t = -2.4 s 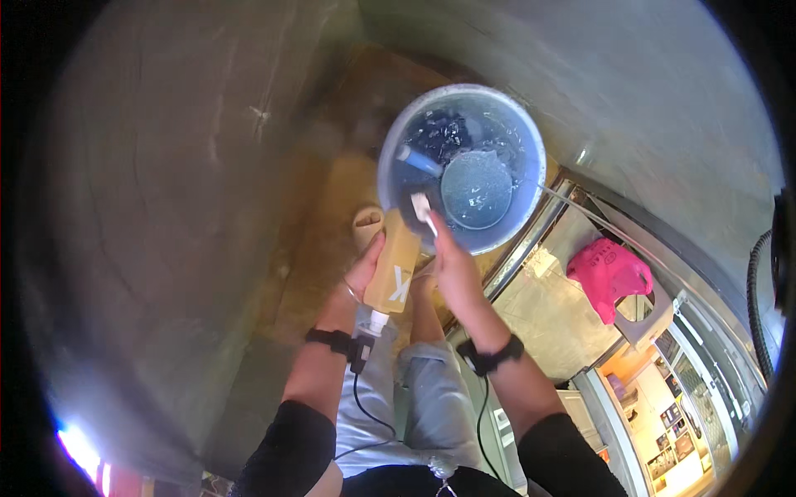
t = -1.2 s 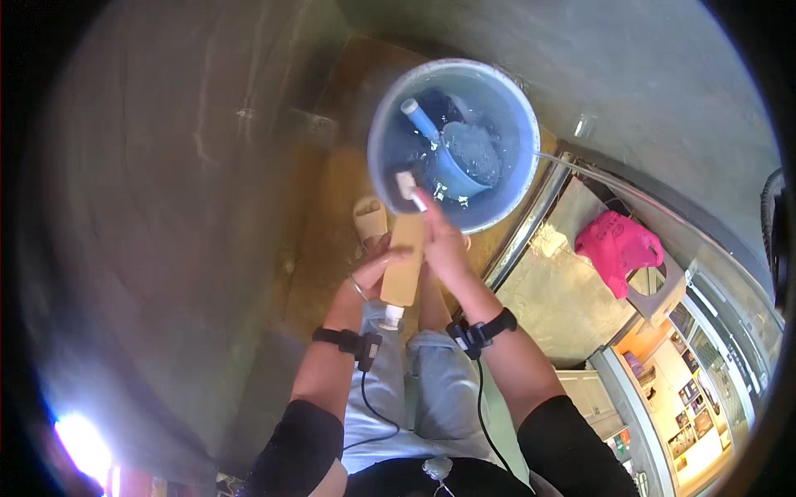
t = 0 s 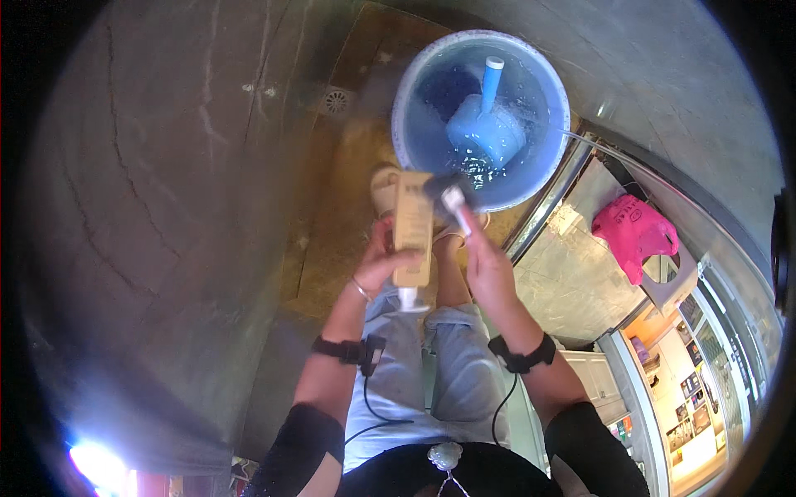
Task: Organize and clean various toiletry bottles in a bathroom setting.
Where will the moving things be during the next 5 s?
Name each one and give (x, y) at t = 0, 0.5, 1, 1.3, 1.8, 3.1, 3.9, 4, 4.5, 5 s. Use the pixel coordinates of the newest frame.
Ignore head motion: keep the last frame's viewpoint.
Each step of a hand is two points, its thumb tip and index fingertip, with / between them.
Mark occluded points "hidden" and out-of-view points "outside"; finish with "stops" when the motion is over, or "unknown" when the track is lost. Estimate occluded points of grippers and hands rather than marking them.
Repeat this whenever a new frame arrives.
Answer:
tan KONO pump bottle: (413, 234) (435, 186) (455, 166) (440, 171) (457, 195) (478, 177) (497, 201) (502, 197) (513, 204) (496, 208)
white-handled scrub brush: (461, 219) (525, 208) (455, 222) hidden hidden hidden hidden hidden hidden hidden
purple cloth: (448, 93) (448, 93) (448, 93) (448, 93) (448, 93) (448, 93) hidden hidden hidden (447, 135)
left hand: (417, 257)/(402, 220) (434, 228)/(409, 179) (452, 204)/(430, 155) (461, 180)/(450, 142) (432, 124)/(452, 141) (453, 125)/(451, 128) (446, 113)/(443, 117) (455, 118)/(454, 120) (440, 124)/(439, 106) (447, 128)/(446, 135)
right hand: (468, 246)/(468, 210) (527, 227)/(533, 202) (477, 166)/(500, 145) (440, 120)/(435, 129) (450, 127)/(454, 128) (480, 170)/(469, 168) (502, 190)/(490, 191) (505, 188)/(495, 187) (514, 198)/(507, 193) (516, 191)/(486, 192)

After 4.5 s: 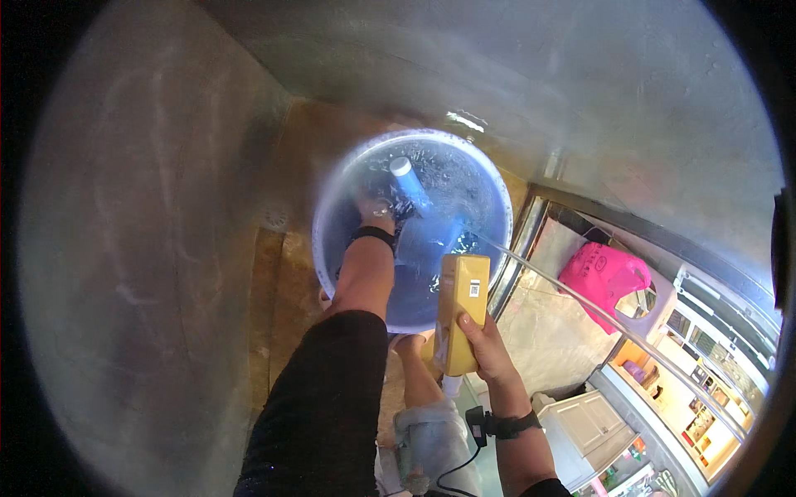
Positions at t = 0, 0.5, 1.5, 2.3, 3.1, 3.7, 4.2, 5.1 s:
tan KONO pump bottle: (463, 317) (443, 329) (386, 352) (375, 354) (370, 348) (370, 360) (359, 333) (379, 311)
purple cloth: hidden (375, 263) (433, 353) (410, 302) (411, 314) (364, 329) (379, 335) (403, 310)
left hand: (381, 220)/(377, 199) (380, 242)/(382, 245) (352, 309)/(394, 301) (356, 319)/(385, 323) (371, 340)/(364, 320) (375, 349)/(357, 317) (369, 352)/(357, 306) (381, 334)/(363, 289)
right hand: (460, 315)/(455, 301) (461, 310)/(430, 311) (465, 317)/(462, 288) (416, 262)/(414, 260) (420, 259)/(423, 262) (353, 286)/(356, 283) (371, 279)/(370, 290) (374, 273)/(379, 261)

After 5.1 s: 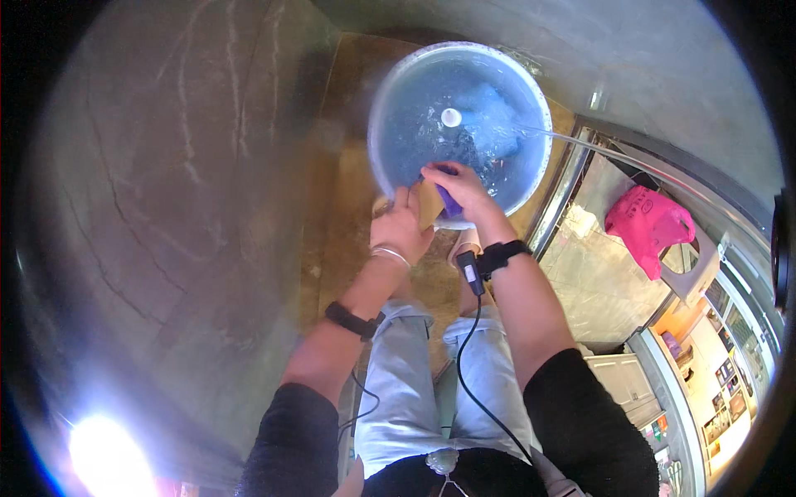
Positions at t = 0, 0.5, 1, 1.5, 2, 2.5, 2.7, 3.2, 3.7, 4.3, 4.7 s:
tan KONO pump bottle: (428, 206) (421, 216) (427, 195) (438, 144) (444, 152) (435, 153) (437, 157) (450, 168) (402, 233) (363, 339) outside
purple cloth: (449, 194) (455, 180) (419, 205) (434, 169) (442, 162) (475, 191) (474, 186) (481, 188) (474, 191) (382, 365) outside
left hand: (429, 228)/(414, 185) (396, 222)/(422, 225) (415, 233)/(402, 207) (425, 165)/(408, 136) (431, 151)/(449, 162) (424, 156)/(439, 157) (423, 150)/(443, 154) (427, 170)/(462, 176) (385, 240)/(422, 238) (351, 328)/(384, 340) (327, 481)/(288, 459)
right hand: (425, 171)/(430, 165) (442, 176)/(443, 166) (408, 213)/(407, 191) (433, 163)/(430, 147) (438, 163)/(447, 156) (464, 178)/(476, 178) (472, 167)/(478, 166) (482, 191)/(487, 182) (465, 192)/(480, 188) (373, 381)/(349, 357) outside

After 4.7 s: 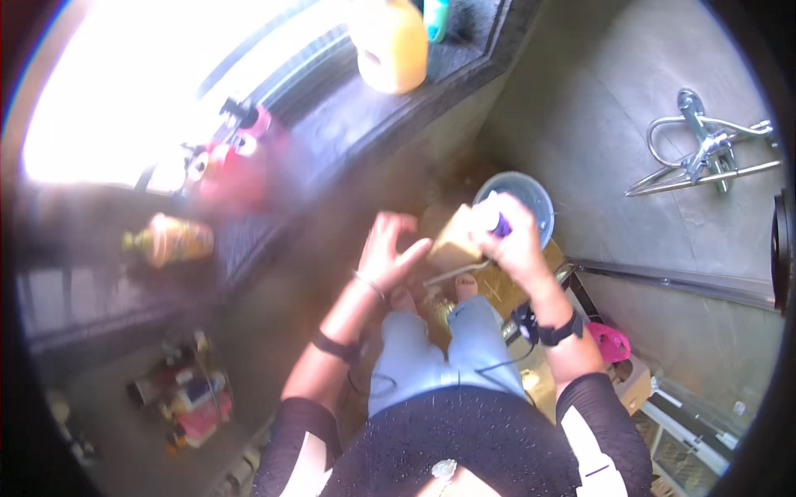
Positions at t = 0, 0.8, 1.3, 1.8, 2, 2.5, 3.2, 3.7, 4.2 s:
tan KONO pump bottle: (458, 239) (363, 325) (263, 487) (309, 378) (321, 375) (332, 408) (304, 416) (331, 419) (255, 441)
purple cloth: (500, 225) (549, 245) (433, 309) (406, 277) (341, 314) (304, 320) (322, 383) (345, 399) (357, 403)
left hand: (437, 254)/(422, 232) (375, 330)/(338, 292) (291, 491)/(212, 426) (333, 361)/(276, 341) (358, 364)/(284, 335) (374, 399)/(312, 366) (345, 415)/(286, 378) (355, 406)/(301, 386) (249, 436)/(206, 398)
right hand: (471, 230)/(485, 215) (533, 236)/(529, 230) (432, 312)/(417, 282) (397, 269)/(392, 262) (336, 312)/(329, 298) (313, 348)/(291, 319) (336, 374)/(287, 384) (312, 400)/(307, 386) (344, 408)/(308, 364)

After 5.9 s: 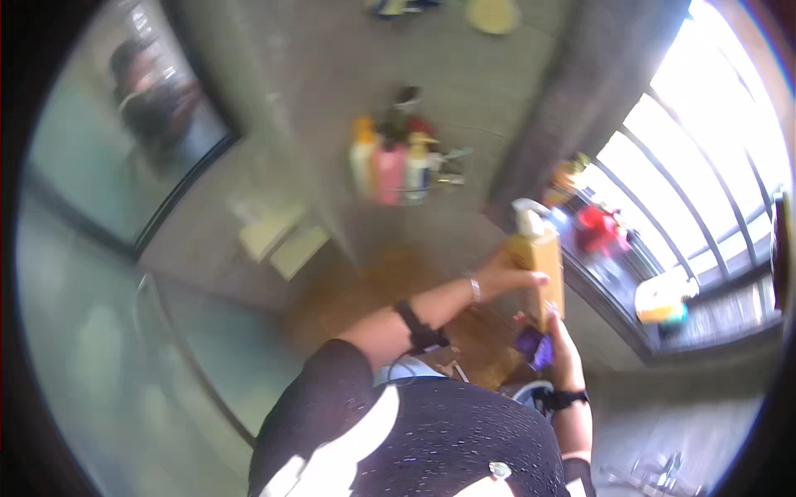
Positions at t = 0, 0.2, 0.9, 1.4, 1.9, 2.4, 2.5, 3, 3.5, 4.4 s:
tan KONO pump bottle: (540, 267) (517, 274) (230, 219) (218, 211) (244, 214) (244, 214) (244, 214) (244, 214) (244, 214) hidden
purple cloth: (535, 347) (577, 307) (555, 314) (528, 327) (541, 337) (589, 372) (616, 377) (626, 370) (572, 261) (552, 389)
red square pump bottle: (596, 232) (596, 232) (596, 232) (596, 232) (596, 232) (596, 232) (596, 232) (589, 272) (558, 293) (539, 393)
left hand: (548, 281)/(548, 243) (514, 298)/(514, 258) (250, 239)/(235, 220) (239, 240)/(221, 237) (256, 234)/(247, 233) (538, 275)/(540, 245) (572, 250)/(568, 215) (591, 290)/(588, 265) (563, 316)/(561, 281) (529, 406)/(541, 390)
right hand: (554, 312)/(537, 307) (600, 276)/(591, 272) (569, 287)/(559, 296) (542, 300)/(536, 311) (561, 318)/(548, 320) (603, 368)/(604, 368) (634, 378)/(630, 370) (651, 371)/(639, 353) (588, 270)/(580, 258) (557, 398)/(550, 392)

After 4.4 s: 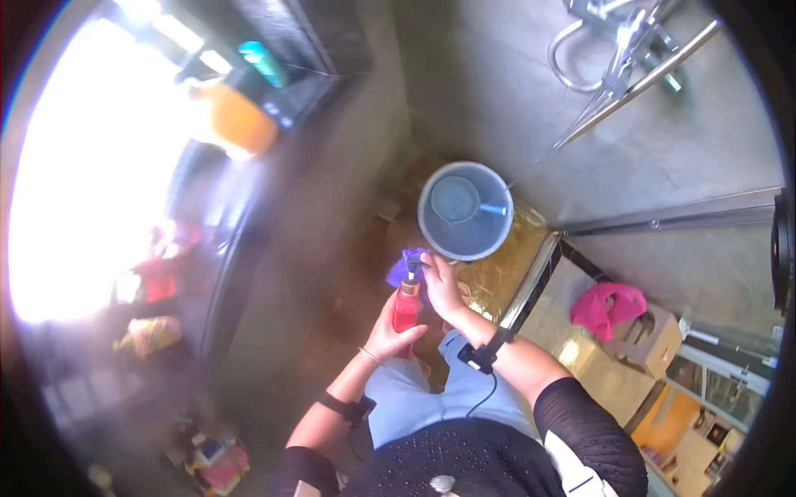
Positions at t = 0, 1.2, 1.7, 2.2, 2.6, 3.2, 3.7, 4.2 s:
purple cloth: (407, 267) (437, 255) (455, 259) (456, 252) (436, 252) (434, 247) (456, 247) (481, 248)
red square pump bottle: (407, 307) (434, 247) (440, 252) (441, 251) (425, 263) (425, 261) (426, 259) (429, 254)
left hand: (424, 329)/(406, 291) (438, 263)/(432, 238) (443, 264)/(433, 240) (444, 264)/(441, 237) (424, 274)/(427, 251) (437, 275)/(430, 250) (429, 272)/(427, 246) (431, 265)/(432, 242)
right hand: (421, 260)/(413, 261) (441, 251)/(446, 248) (462, 244)/(456, 245) (462, 235)/(452, 241) (442, 237)/(437, 244) (431, 247)/(444, 245) (457, 234)/(453, 240) (478, 237)/(486, 238)

